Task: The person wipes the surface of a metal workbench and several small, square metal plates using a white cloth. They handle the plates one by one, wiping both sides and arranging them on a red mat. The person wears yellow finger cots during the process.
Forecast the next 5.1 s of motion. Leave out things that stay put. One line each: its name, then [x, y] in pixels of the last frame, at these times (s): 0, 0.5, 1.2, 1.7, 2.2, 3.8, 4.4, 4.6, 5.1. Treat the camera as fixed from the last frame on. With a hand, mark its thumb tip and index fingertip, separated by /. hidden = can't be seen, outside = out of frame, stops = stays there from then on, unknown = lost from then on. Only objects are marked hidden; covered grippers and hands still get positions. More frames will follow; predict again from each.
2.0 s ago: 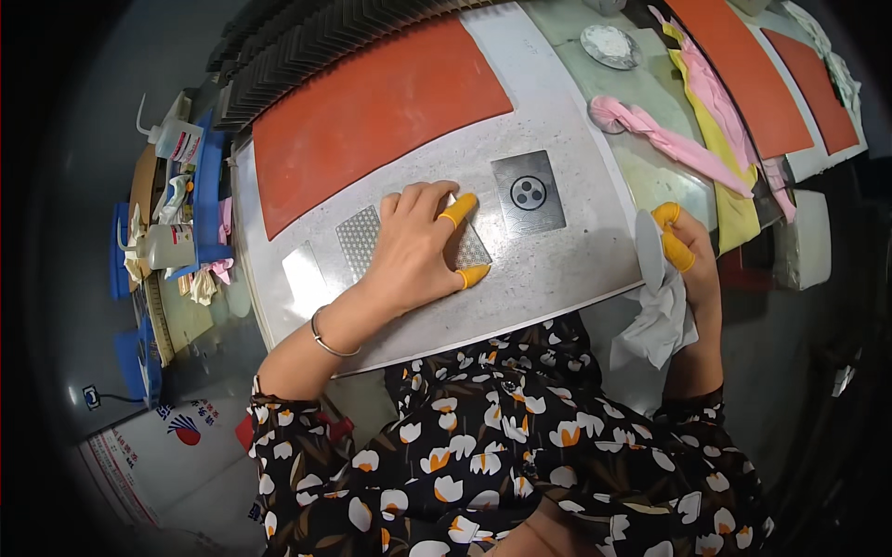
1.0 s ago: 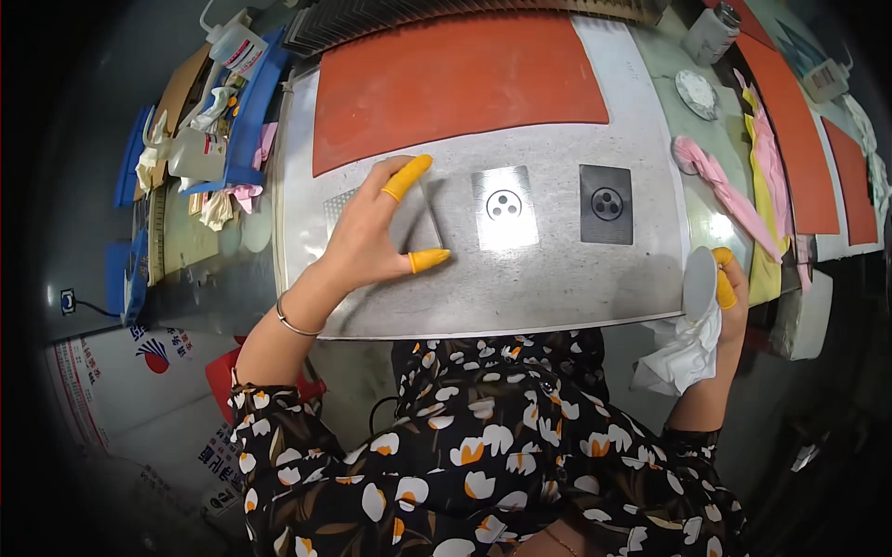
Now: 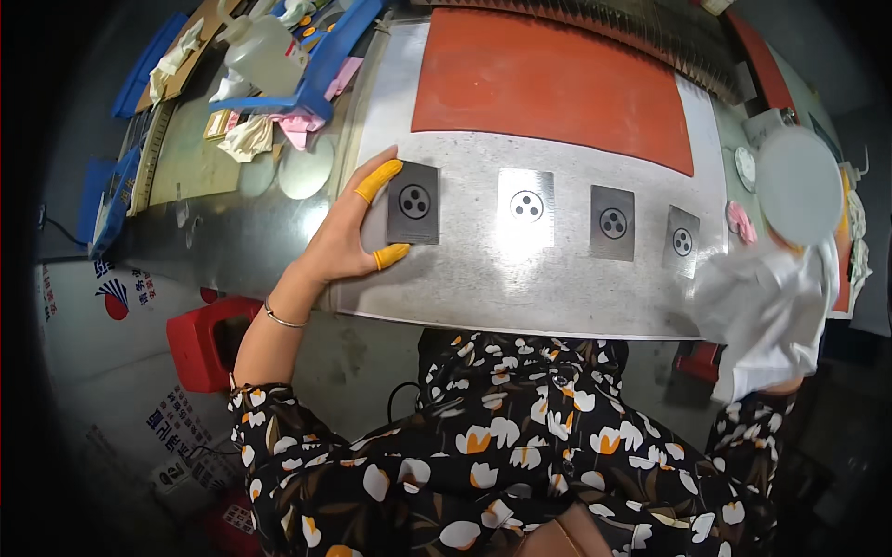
white cloth with round pad: [774, 285] [384, 10] outside [762, 162] [746, 342] [665, 329] [629, 335] [620, 339] [562, 303]
left hand: [410, 252]/[399, 160] [294, 63]/[244, 62] [298, 48]/[270, 49] [275, 71]/[255, 70] [562, 287]/[582, 246] [565, 317]/[582, 275] [557, 320]/[568, 282] [493, 299]/[501, 259] [495, 306]/[501, 272]
right hand: [813, 232]/[799, 213] outside outside [745, 83]/[724, 65] [776, 290]/[787, 300] [643, 262]/[662, 253] [590, 267]/[612, 258] [580, 273]/[601, 262] [511, 216]/[535, 206]

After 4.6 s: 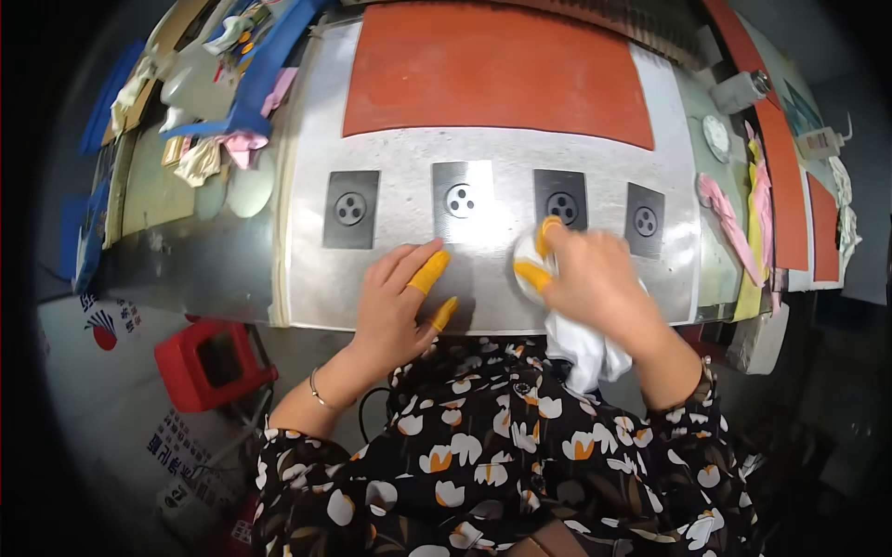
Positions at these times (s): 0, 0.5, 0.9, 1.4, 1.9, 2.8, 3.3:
white cloth with round pad: [581, 334] [515, 300] [478, 308] [429, 312] [674, 357] [707, 326] [705, 325]
left hand: [442, 301]/[443, 260] [444, 309]/[445, 273] [334, 293]/[326, 260] [337, 298]/[331, 268] [305, 277]/[292, 244] stops
right hand: [530, 267]/[554, 252] [453, 212]/[480, 199] [397, 238]/[421, 216] [350, 253]/[366, 237] [667, 307]/[664, 295] [720, 269]/[713, 271] [724, 258]/[715, 261]

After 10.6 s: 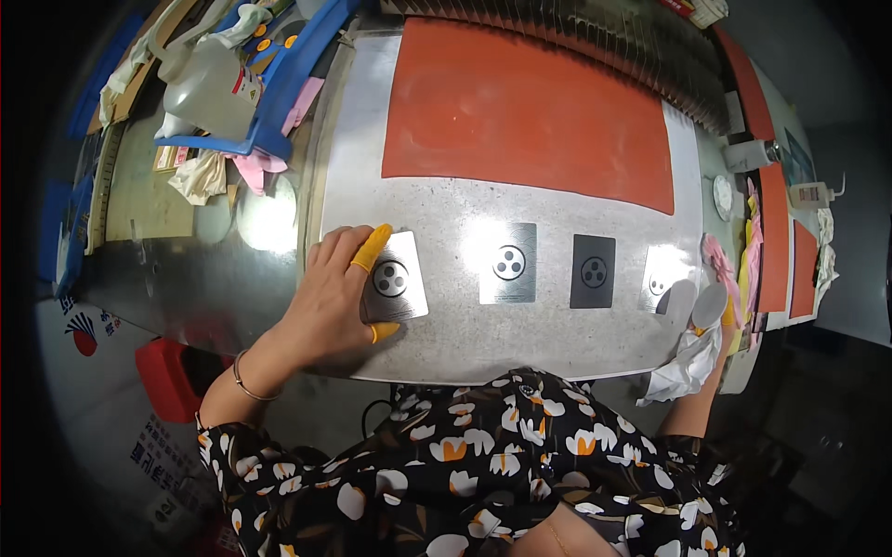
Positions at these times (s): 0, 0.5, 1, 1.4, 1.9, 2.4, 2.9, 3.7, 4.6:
small square metal plate: [509, 262] [509, 262] [509, 262] [509, 262] [495, 259] outside outside outside hidden
small square metal plate: [392, 277] outside outside hidden hidden hidden hidden hidden hidden
left hand: [380, 319]/[385, 227] outside [604, 7]/outside [640, 6]/outside [481, 305]/[487, 208] [606, 2]/outside outside [630, 4]/outside [565, 280]/[601, 194]

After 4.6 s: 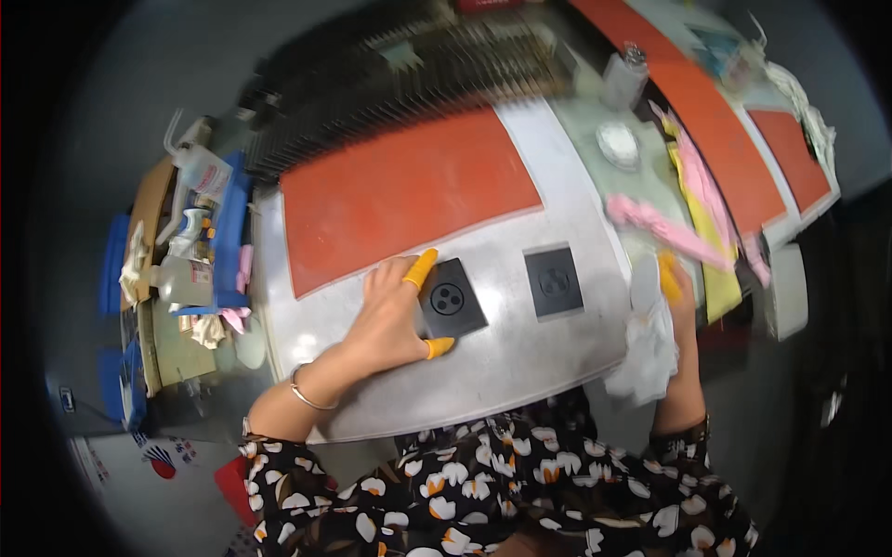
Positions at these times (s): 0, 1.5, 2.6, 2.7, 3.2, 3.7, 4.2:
small square metal plate: [553, 281] [555, 279] [401, 49] hidden hidden hidden hidden
white cloth with round pad: [647, 338] [649, 346] [644, 338] [646, 331] [775, 252] [748, 217] [743, 245]
left hand: [434, 326]/[423, 243] [549, 321]/[533, 246] [402, 65]/[403, 36] [400, 59]/[407, 26] [359, 203]/[364, 141] [324, 359]/[308, 337] [205, 345]/[195, 344]
right hand: [653, 268]/[647, 269] [650, 265]/[642, 261] [663, 280]/[656, 284] [659, 284]/[652, 287] [762, 187]/[762, 177] [742, 159]/[745, 140] [639, 259]/[639, 247]

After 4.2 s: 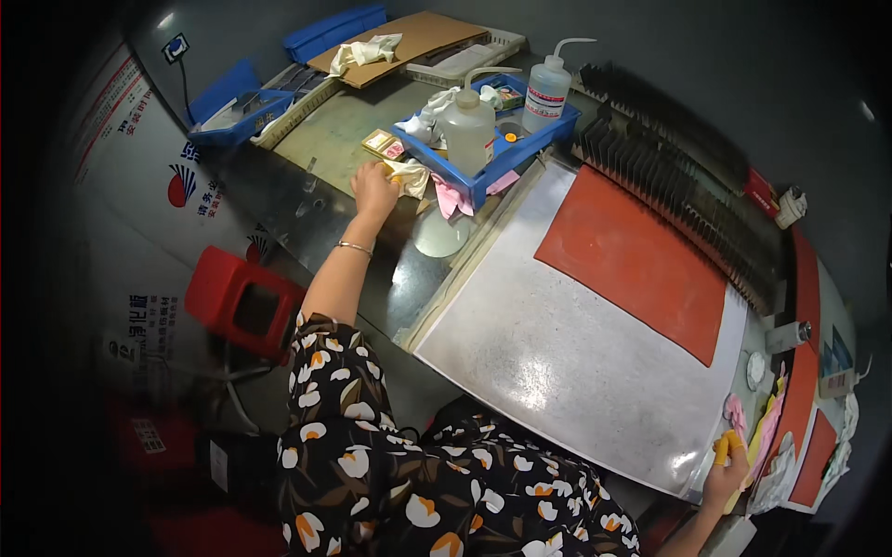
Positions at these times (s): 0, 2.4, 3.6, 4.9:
cream cloth: [408, 175] [598, 393] [598, 387] [645, 407]
small yellow box: [383, 143] [377, 151] [515, 96] hidden
left hand: [389, 176]/[382, 165] [368, 139]/[349, 128] [513, 99]/[509, 85] [646, 346]/[646, 349]
right hand: [723, 443]/[727, 437] [621, 350]/[615, 359] [603, 377]/[597, 380] [641, 430]/[635, 424]

